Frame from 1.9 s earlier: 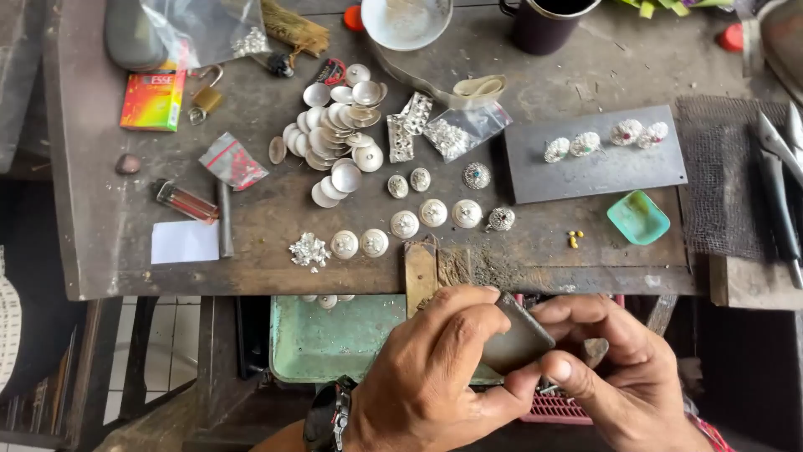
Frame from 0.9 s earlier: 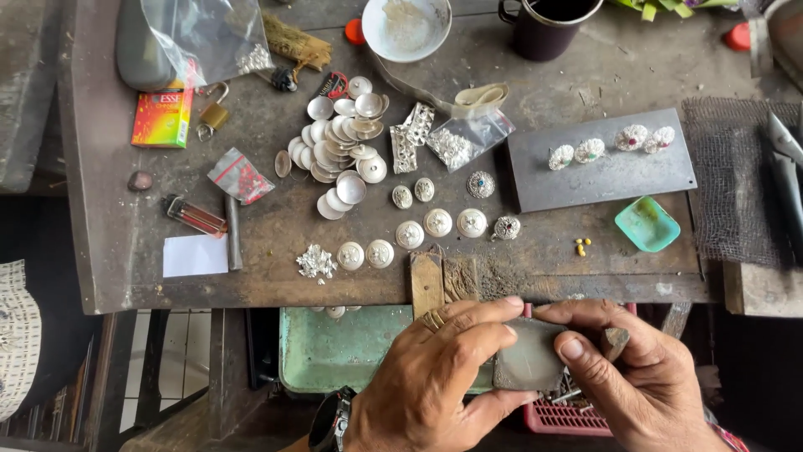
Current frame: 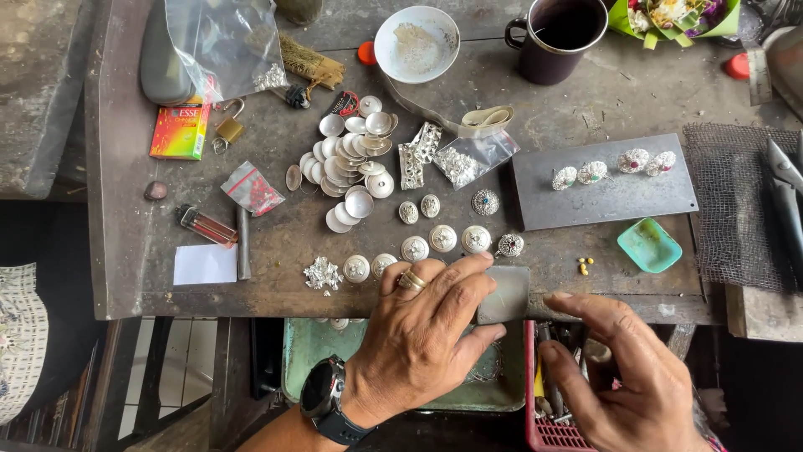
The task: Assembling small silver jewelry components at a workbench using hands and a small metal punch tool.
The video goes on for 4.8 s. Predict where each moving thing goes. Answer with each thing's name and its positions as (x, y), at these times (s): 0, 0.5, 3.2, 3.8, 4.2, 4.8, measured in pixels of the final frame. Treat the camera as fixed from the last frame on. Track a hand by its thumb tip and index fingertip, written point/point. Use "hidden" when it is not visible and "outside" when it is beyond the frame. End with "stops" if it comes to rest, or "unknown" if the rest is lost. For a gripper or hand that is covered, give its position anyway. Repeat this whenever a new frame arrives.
dark metal punch rod: (598, 360) (559, 345) (616, 67) (526, 306) (522, 286) outside
left hand: (502, 323)/(489, 287) (507, 324)/(487, 298) (480, 332)/(460, 284) (486, 323)/(467, 281) (479, 327)/(459, 280) (446, 297)/(459, 296)
right hand: (550, 345)/(560, 299) (525, 326)/(534, 304) outside (514, 327)/(516, 287) (512, 303)/(520, 269) outside

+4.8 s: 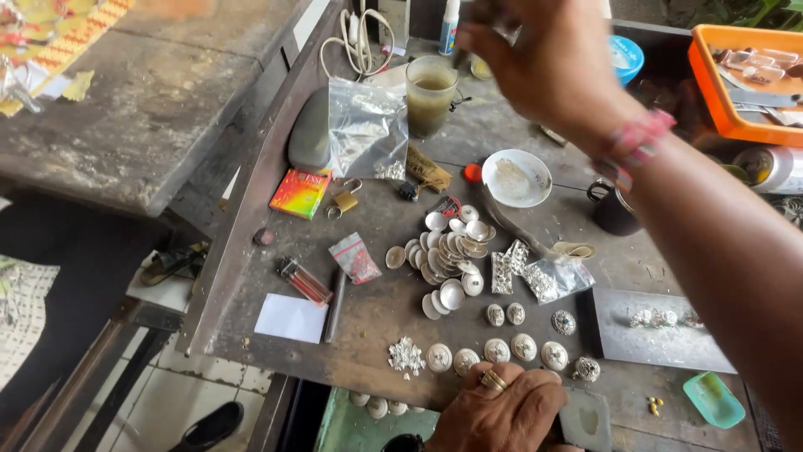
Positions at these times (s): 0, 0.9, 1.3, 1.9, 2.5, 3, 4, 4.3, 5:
dark metal punch rod: (470, 35) hidden hidden (633, 439) (700, 437) (726, 407) (642, 429) (721, 431) (665, 420)
left hand: (547, 399)/(553, 401) (590, 439)/(562, 390) (584, 434)/(566, 384) (592, 441)/(570, 393) (605, 445)/(577, 393) (596, 440)/(568, 394) (602, 438)/(574, 385) (598, 441)/(575, 385) (589, 439)/(562, 377)

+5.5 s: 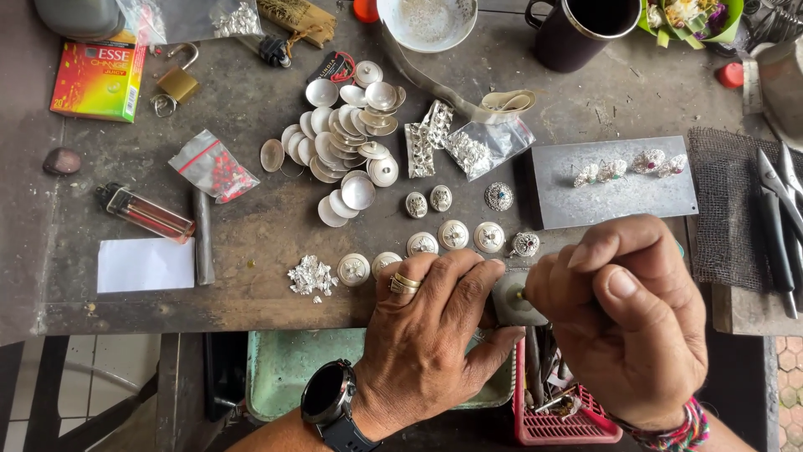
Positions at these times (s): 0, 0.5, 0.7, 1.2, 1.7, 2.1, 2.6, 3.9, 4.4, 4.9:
dark metal punch rod: (590, 295) (616, 291) (599, 293) (585, 301) hidden hidden hidden hidden hidden hidden
right hand: (616, 284)/(585, 270) (664, 283)/(635, 267) (630, 281)/(600, 271) (613, 285)/(581, 284) (606, 301)/(574, 295) (604, 297)/(577, 289) (599, 316)/(570, 307) (594, 285)/(569, 280) (593, 307)/(566, 298) (603, 318)/(565, 285)

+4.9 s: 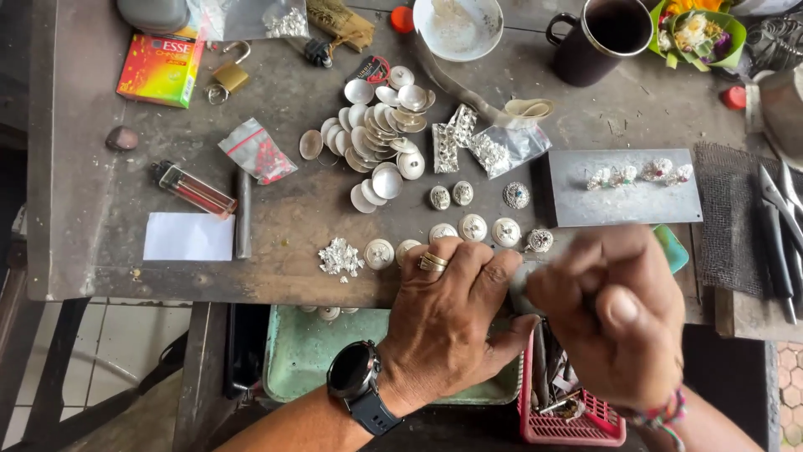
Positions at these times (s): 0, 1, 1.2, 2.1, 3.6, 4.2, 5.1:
left hand: (538, 317)/(513, 267) (531, 322)/(509, 267) (529, 321)/(509, 269) (537, 320)/(513, 264) (557, 326)/(526, 268) (535, 317)/(517, 265) (544, 317)/(515, 262)
right hand: (622, 286)/(585, 266) (604, 285)/(581, 274) (590, 290)/(565, 281) (596, 297)/(563, 290) (611, 291)/(568, 282) (593, 281)/(566, 275) (607, 267)/(572, 268)

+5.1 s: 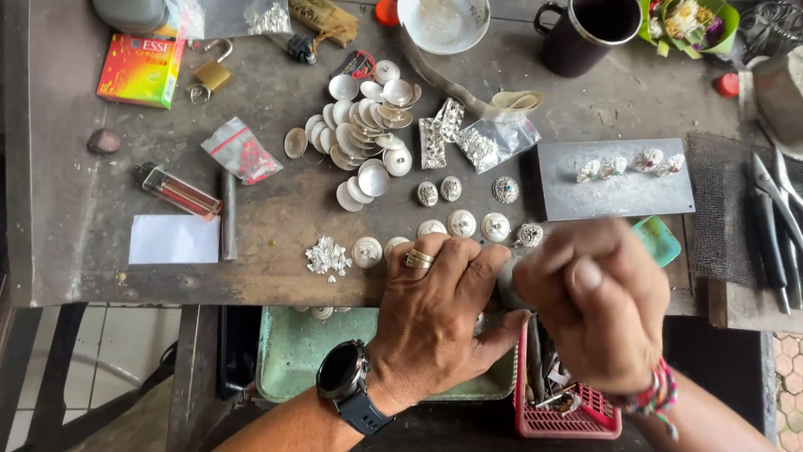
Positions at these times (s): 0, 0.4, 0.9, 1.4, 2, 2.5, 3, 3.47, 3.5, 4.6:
right hand: (589, 263)/(555, 264) (607, 285)/(565, 283) (600, 261)/(568, 262) (603, 248)/(582, 250) (604, 247)/(572, 250) (603, 263)/(574, 261) (584, 274)/(556, 271) (594, 237)/(575, 235) (589, 246)/(569, 245) (591, 273)/(568, 271)

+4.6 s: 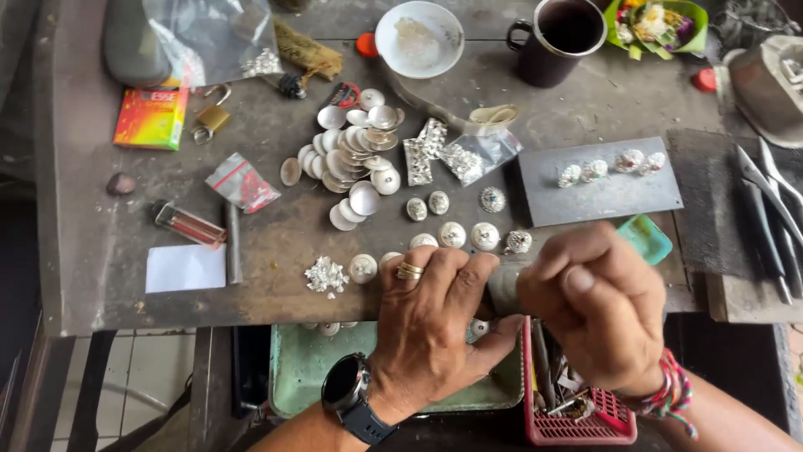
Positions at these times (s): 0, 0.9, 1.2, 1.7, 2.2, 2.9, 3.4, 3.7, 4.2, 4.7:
right hand: (563, 274)/(543, 273) (569, 274)/(548, 275) (571, 286)/(548, 283) (557, 272)/(538, 273) (568, 261)/(552, 261) (562, 277)/(544, 278) (562, 257)/(537, 257) (551, 255)/(531, 254) (559, 259)/(536, 262) (556, 271)/(534, 273)

